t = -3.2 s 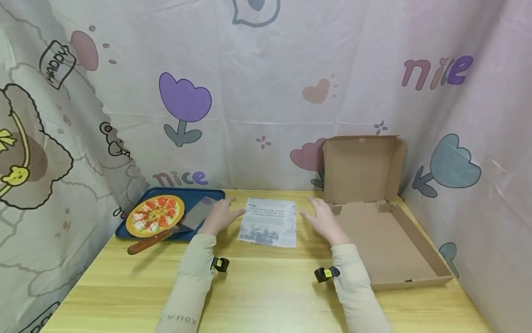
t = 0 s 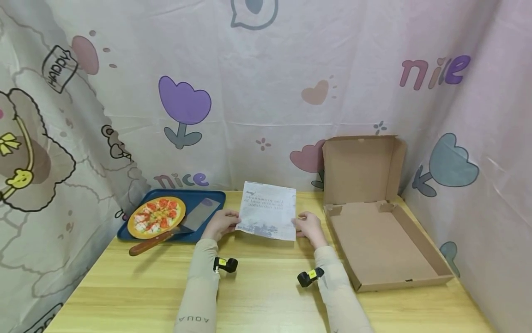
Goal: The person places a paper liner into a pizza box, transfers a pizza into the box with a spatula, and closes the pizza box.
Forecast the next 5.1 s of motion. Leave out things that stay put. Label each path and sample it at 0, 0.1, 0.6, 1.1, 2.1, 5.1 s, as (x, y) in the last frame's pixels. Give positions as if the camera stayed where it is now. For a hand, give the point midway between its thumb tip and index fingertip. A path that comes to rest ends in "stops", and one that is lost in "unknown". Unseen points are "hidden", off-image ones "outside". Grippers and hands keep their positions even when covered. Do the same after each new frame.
white printed paper liner: (267, 211) (268, 210) (273, 203) (279, 198) (316, 197) hidden
left hand: (234, 220) (235, 219) (240, 214) (241, 208) (246, 186) (334, 241)
right hand: (290, 219) (290, 219) (293, 214) (300, 206) (340, 202) unknown

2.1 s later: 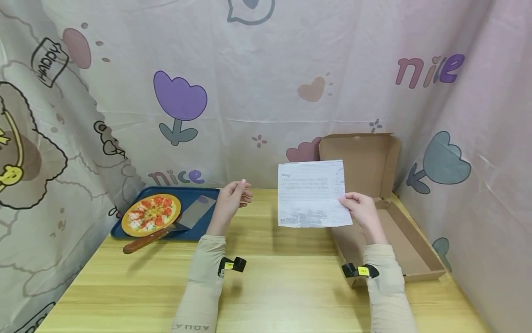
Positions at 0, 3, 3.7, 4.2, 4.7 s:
white printed paper liner: (313, 194) hidden (386, 217) (375, 218) (364, 219)
cardboard pizza box: (375, 211) (368, 212) (365, 209) stops
left hand: (242, 183) (330, 238) (318, 226) (315, 224) (315, 223)

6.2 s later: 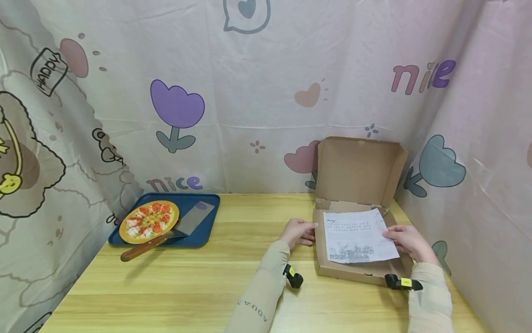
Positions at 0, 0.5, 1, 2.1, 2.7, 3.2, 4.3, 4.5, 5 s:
left hand: (313, 229) (313, 229) (313, 228) (313, 229) (310, 233) (294, 230) (245, 212) (234, 210) (205, 207)
right hand: (382, 236) (382, 240) (384, 243) (407, 233) (411, 222) (406, 215) (364, 204) (349, 203) (313, 199)

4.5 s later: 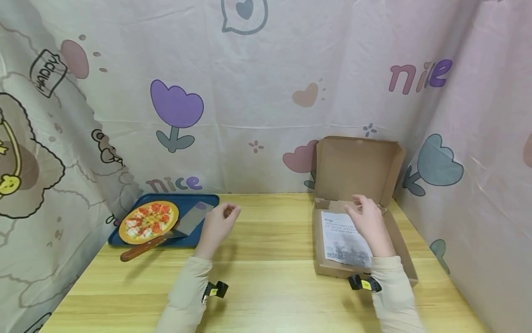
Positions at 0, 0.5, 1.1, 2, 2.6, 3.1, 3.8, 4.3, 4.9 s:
left hand: (234, 210) (205, 206) (162, 204) (103, 220) (96, 238) (97, 244) (101, 245) stops
right hand: (348, 202) (312, 198) (275, 197) (219, 211) (186, 221) (160, 234) (128, 251) (115, 260) (110, 267)

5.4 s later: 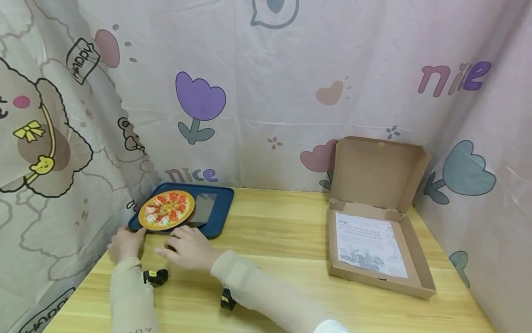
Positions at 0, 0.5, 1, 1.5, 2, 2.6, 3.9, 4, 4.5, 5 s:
metal spatula with wooden handle: (193, 225) (210, 219) (217, 214) (224, 209) (231, 204) (232, 205) (222, 215) (223, 215) stops
right hand: (153, 254) (197, 240) (214, 221) (223, 214) (236, 204) (237, 203) (222, 214) (222, 213) (223, 219) (226, 219)

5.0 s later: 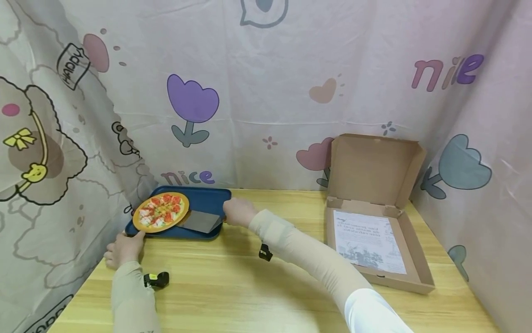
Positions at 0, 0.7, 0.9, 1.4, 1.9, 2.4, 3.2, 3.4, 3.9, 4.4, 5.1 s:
metal spatula with wooden handle: (220, 220) (215, 220) (214, 219) (209, 220) (204, 219) (198, 219) (189, 216) (188, 217) (187, 217) (190, 218) (198, 218)
right hand: (222, 221) (215, 223) (212, 223) (210, 223) (202, 222) (197, 221) (188, 220) (186, 220) (184, 219) (187, 220) (196, 220)

